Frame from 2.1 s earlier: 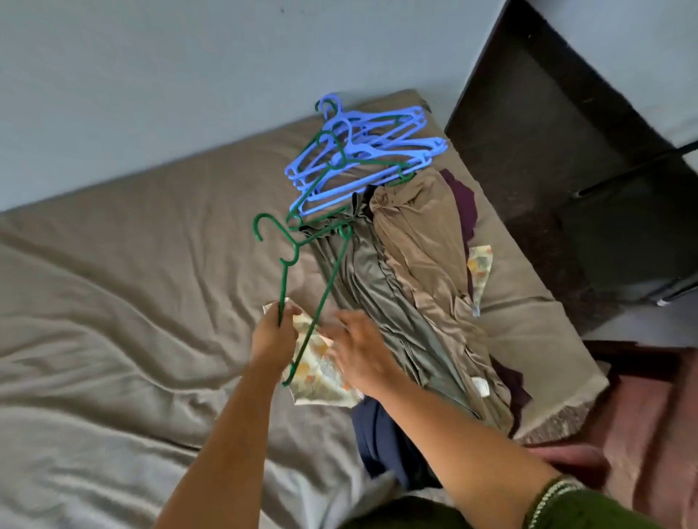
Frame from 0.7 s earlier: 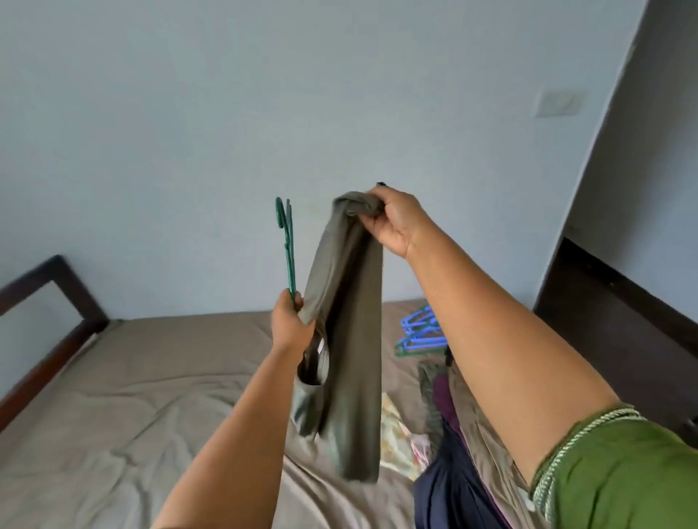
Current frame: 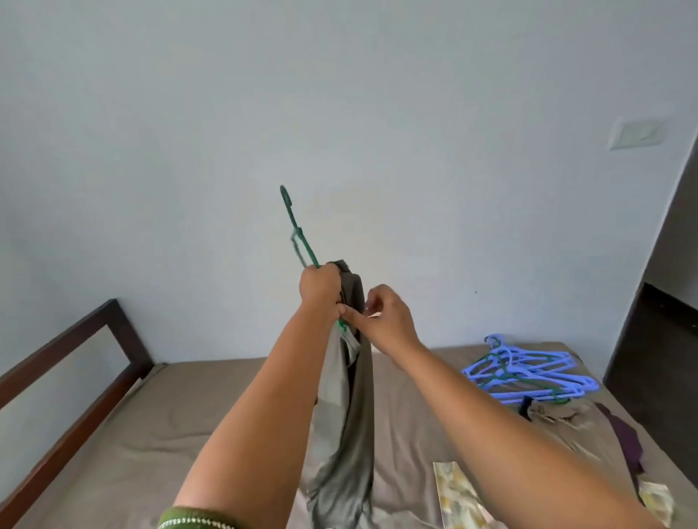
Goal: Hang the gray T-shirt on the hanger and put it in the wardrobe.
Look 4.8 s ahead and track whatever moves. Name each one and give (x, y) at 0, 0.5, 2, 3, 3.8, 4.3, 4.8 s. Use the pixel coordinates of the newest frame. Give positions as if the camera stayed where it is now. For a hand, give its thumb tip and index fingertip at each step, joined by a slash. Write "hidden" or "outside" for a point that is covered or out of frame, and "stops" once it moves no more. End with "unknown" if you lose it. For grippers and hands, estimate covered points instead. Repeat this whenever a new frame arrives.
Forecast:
gray T-shirt with white lettering: (344, 404) (381, 326) (451, 341) (393, 366) (355, 395) (346, 402) (352, 395)
green plastic hanger: (305, 249) (308, 237) (372, 276) (397, 266) (369, 296) (361, 309) (370, 304)
left hand: (330, 278)/(343, 269) (345, 244)/(337, 248) (346, 273)/(316, 299) (342, 312)/(350, 313) (282, 265)/(328, 301) (287, 296)/(272, 322) (307, 303)/(285, 324)
right hand: (337, 308)/(365, 302) (394, 267)/(386, 273) (412, 223)/(411, 237) (401, 237)/(413, 254) (399, 278)/(399, 283) (360, 311)/(377, 302) (380, 274)/(391, 308)

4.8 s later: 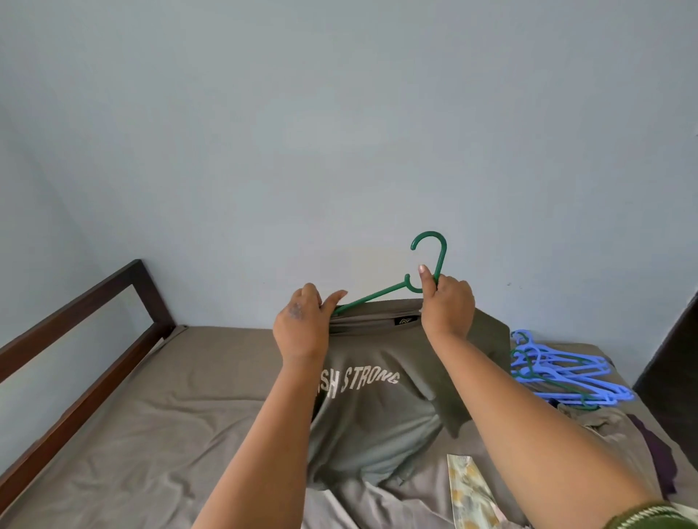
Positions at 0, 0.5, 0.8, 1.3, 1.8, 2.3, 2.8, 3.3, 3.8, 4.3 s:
gray T-shirt with white lettering: (382, 393) (385, 399) (405, 399) (409, 393) (384, 380) (400, 405) (382, 407) (377, 407) (366, 387) (365, 368)
green plastic hanger: (409, 297) (396, 299) (407, 288) (441, 284) (424, 280) (432, 293) (415, 290) (390, 291) (364, 275) (349, 259)
left hand: (340, 289)/(314, 309) (332, 274)/(319, 304) (412, 309)/(397, 327) (325, 296)/(320, 301) (291, 255)/(294, 259) (321, 288)/(320, 294) (338, 279)/(337, 277) (337, 285)/(334, 294) (317, 274)/(308, 288) (300, 266)/(294, 277)
right hand: (423, 265)/(430, 302) (405, 276)/(422, 306) (414, 266)/(423, 293) (451, 244)/(453, 278) (438, 241)/(442, 274) (448, 255)/(451, 284) (432, 251)/(439, 287) (438, 244)/(435, 246) (452, 269)/(449, 271) (435, 258)/(437, 263)

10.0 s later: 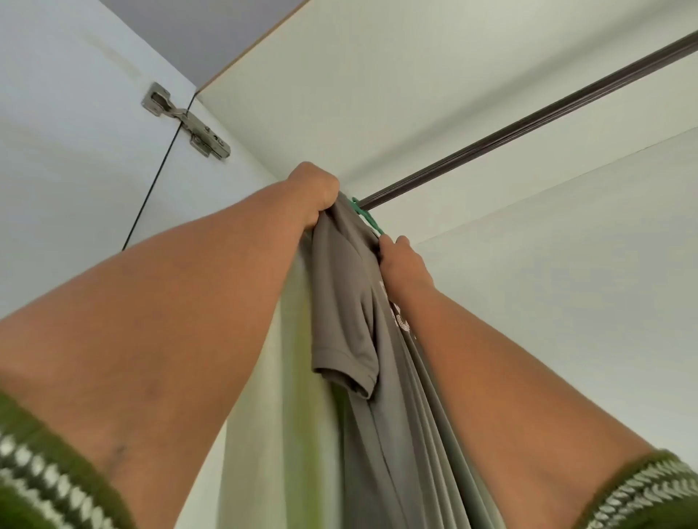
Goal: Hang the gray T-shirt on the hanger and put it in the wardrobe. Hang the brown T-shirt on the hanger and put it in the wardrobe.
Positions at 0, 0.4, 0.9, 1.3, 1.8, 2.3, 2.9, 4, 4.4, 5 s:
gray T-shirt with white lettering: (382, 376) (358, 384) (403, 474) (501, 506) outside hidden hidden hidden hidden hidden
green plastic hanger: (369, 220) (372, 226) (391, 220) (394, 202) (394, 202) hidden hidden hidden hidden hidden
left hand: (327, 194)/(329, 191) (305, 193)/(312, 185) (337, 252)/(334, 172) (304, 318)/(304, 350) outside unknown
right hand: (392, 256)/(384, 255) (372, 277)/(363, 267) (392, 289)/(395, 258) (338, 415)/(354, 375) (291, 484)/(305, 424) unknown

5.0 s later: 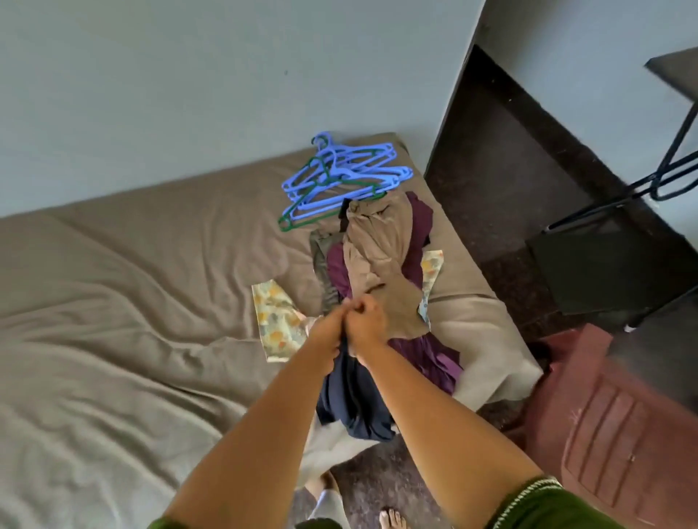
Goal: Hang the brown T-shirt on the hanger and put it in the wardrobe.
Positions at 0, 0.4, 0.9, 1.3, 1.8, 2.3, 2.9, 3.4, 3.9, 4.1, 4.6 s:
brown T-shirt with orange lettering: (382, 260) (294, 240) (177, 217) (211, 225) (275, 270) (272, 281) (221, 263) (190, 262) (163, 240) (168, 261) (174, 271)
green plastic hanger: (327, 196) (327, 196) (327, 196) (327, 196) (327, 196) (319, 204) (255, 108) (182, 68) (153, 90) (169, 109) (158, 114)
left hand: (348, 299)/(356, 318) (253, 237)/(258, 236) (32, 44)/(13, 15) (45, 38)/(56, 50) (242, 197)/(238, 208) (219, 220)/(225, 243) (144, 172)/(158, 186) (102, 106)/(126, 108) outside outside outside
right hand: (351, 313)/(348, 311) (302, 222)/(284, 185) (207, 39)/(202, 28) (248, 60)/(253, 80) (316, 215)/(316, 209) (303, 226)/(299, 224) (197, 59)/(199, 64) (100, 25)/(101, 29) (75, 138)/(24, 120) (77, 157)/(35, 134) (82, 169)/(69, 164)

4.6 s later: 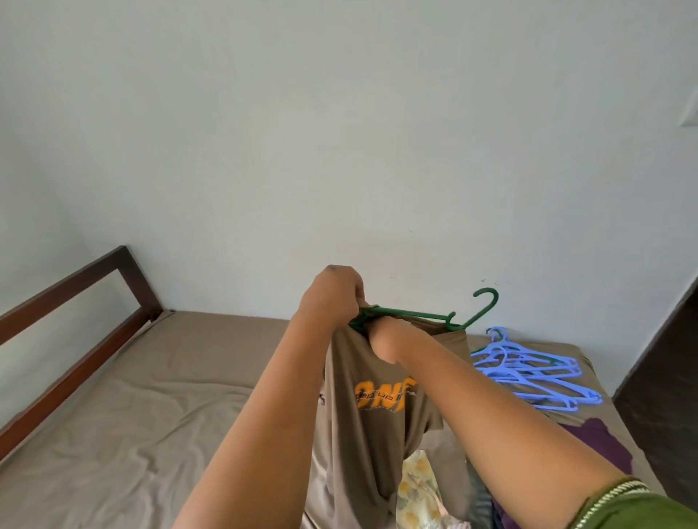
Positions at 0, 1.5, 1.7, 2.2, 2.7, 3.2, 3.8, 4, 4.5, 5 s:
brown T-shirt with orange lettering: (376, 414) (346, 373) (346, 381) (356, 366) (356, 351) (351, 336) (347, 353) (347, 335) (370, 359) outside
green plastic hanger: (431, 322) (355, 287) (330, 291) (362, 261) (336, 251) (328, 228) (330, 238) (330, 228) (381, 245) hidden
left hand: (354, 304)/(359, 303) (315, 270)/(317, 283) (325, 275)/(323, 293) (334, 268)/(326, 249) (320, 241)/(320, 249) (303, 219)/(305, 224) (311, 230)/(311, 236) (311, 220)/(315, 224) (357, 265)/(332, 225) outside
right hand: (383, 342)/(371, 333) (383, 242)/(378, 251) (349, 258)/(349, 264) (390, 216)/(388, 224) (425, 248)/(423, 249) (414, 224)/(412, 213) (381, 252)/(397, 217) (415, 234)/(415, 223) (500, 276)/(506, 275) unknown

